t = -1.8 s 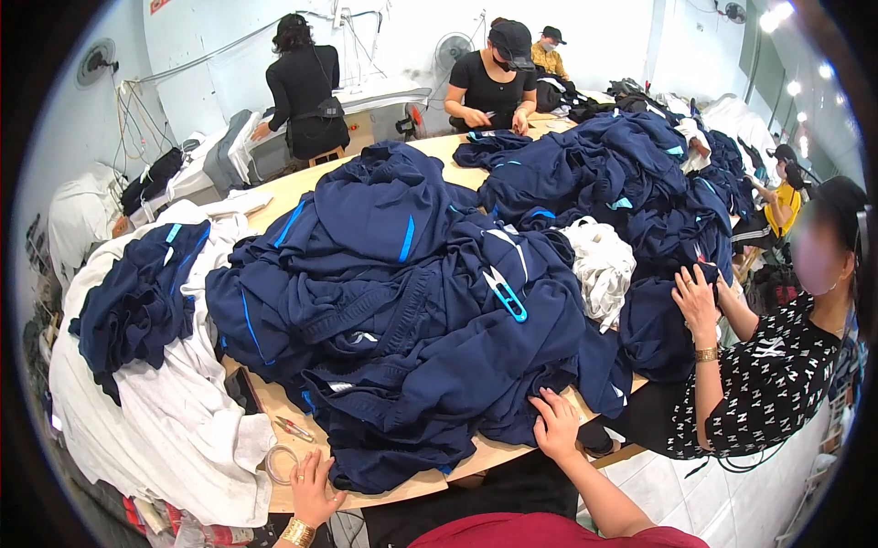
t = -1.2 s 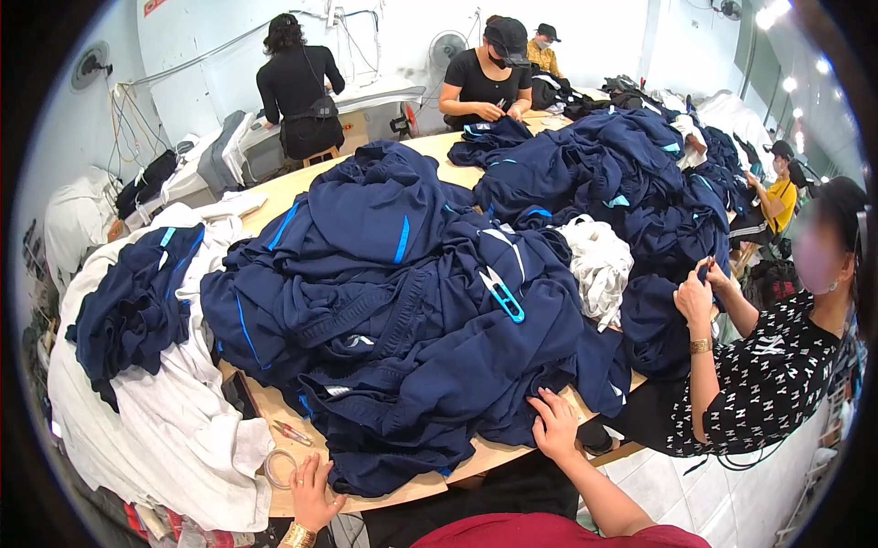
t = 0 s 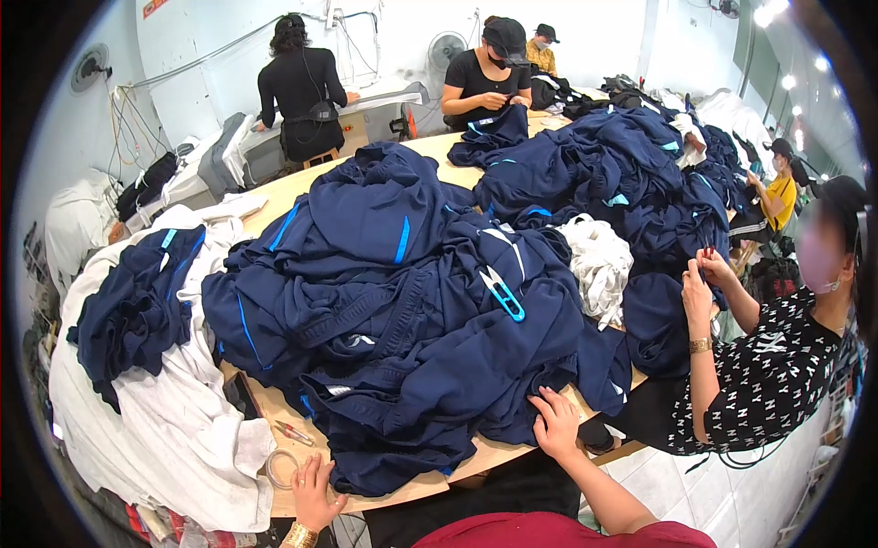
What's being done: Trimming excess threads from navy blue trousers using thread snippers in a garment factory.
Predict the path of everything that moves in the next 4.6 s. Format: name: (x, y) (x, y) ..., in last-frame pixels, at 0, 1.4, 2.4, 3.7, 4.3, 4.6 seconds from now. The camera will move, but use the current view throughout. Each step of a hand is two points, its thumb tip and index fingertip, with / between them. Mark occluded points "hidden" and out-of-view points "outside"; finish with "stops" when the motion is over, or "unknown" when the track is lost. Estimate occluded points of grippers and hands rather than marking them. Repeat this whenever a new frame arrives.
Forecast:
blue-handled thread snippers: (502, 293) (570, 318) (513, 351) (559, 402) (574, 387) (560, 405)
navy trousers with turquoise patch: (439, 384) (439, 384) (365, 385) (455, 387) (451, 401) (443, 397)
left hand: (348, 499)/(330, 466) (376, 411)/(375, 396) (201, 361)/(203, 316) (522, 416)/(528, 387) (455, 387)/(458, 396) (474, 428)/(475, 430)
right hand: (540, 418)/(535, 398) (575, 334)/(567, 328) (497, 366)/(498, 344) (537, 399)/(544, 394) (548, 393)/(544, 394) (531, 408)/(526, 401)

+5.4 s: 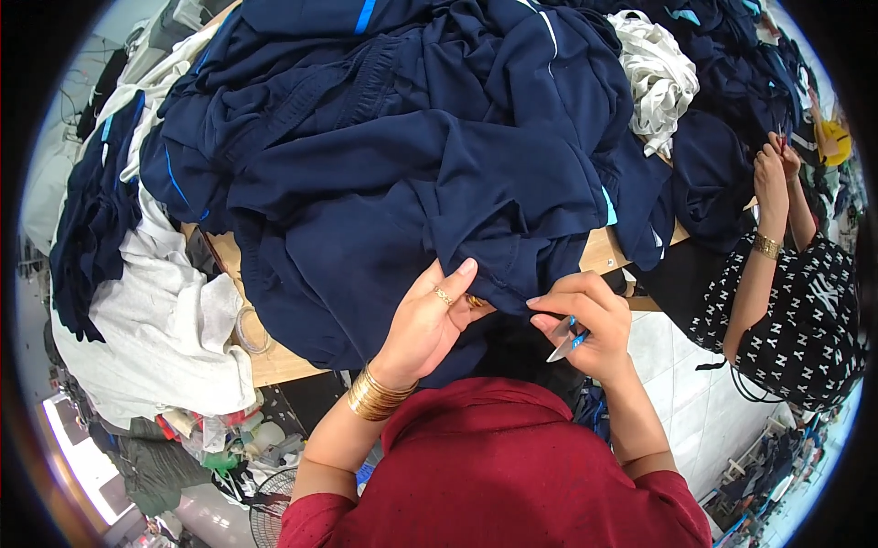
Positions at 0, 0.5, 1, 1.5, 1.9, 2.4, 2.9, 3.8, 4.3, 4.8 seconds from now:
blue-handled thread snippers: (572, 338) (570, 303) (557, 298) (552, 290) (545, 289) (553, 319) (576, 295) (542, 294) (544, 296) (538, 306)
left hand: (463, 261)/(490, 251) (477, 272)/(491, 274) (488, 284)/(499, 279) (485, 284)/(496, 275) (484, 279)/(494, 281) (483, 282)/(499, 278) (458, 279)/(470, 285) (459, 296)/(464, 290) (456, 292)/(455, 285) (460, 287)/(453, 283)
right hand: (547, 317)/(540, 299) (531, 311)/(554, 271) (529, 302)/(553, 287) (530, 295)/(554, 275) (523, 296)/(547, 274) (513, 291)/(514, 269) (537, 298)/(562, 261) (517, 299)/(541, 282) (519, 304)/(543, 285) (519, 318)/(544, 293)

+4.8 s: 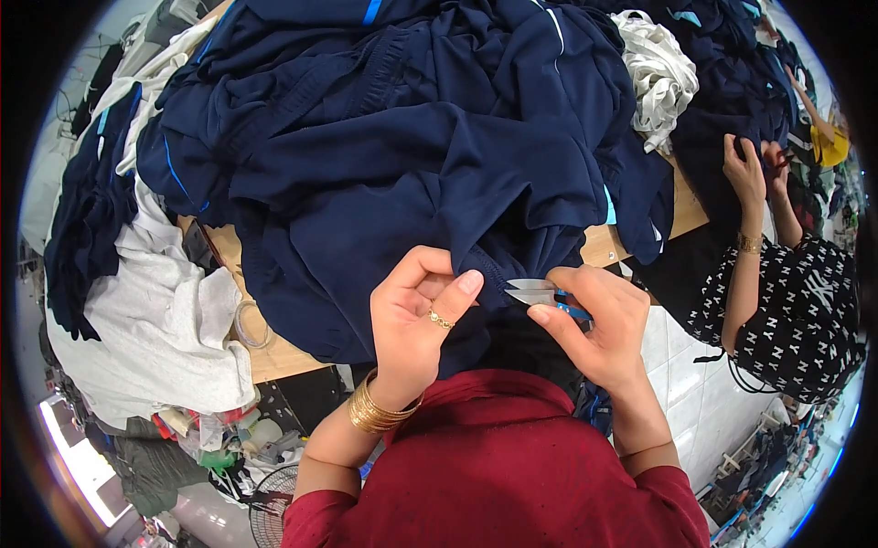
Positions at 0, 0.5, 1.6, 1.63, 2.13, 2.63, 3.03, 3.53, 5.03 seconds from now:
blue-handled thread snippers: (549, 296) (550, 298) (555, 352) (550, 373) (563, 288) (552, 281) (551, 281) (552, 282) hidden
navy trousers with turquoise patch: (409, 223) (410, 224) (409, 225) (408, 225) (409, 228) (415, 226) (416, 225) (416, 225) (403, 241)
left hand: (473, 277)/(465, 273) (477, 263)/(468, 266) (484, 267)/(480, 267) (482, 266)/(477, 265) (467, 267)/(461, 271) (478, 279)/(472, 277) (475, 277)/(471, 276) (476, 279)/(472, 278) (284, 262)/(287, 253)
right hand: (530, 308)/(554, 284) (531, 313)/(558, 289) (518, 338)/(509, 325) (508, 352)/(505, 346) (526, 309)/(561, 276) (522, 292)/(553, 268) (524, 291)/(552, 269) (532, 291)/(556, 273) (566, 217)/(565, 224)

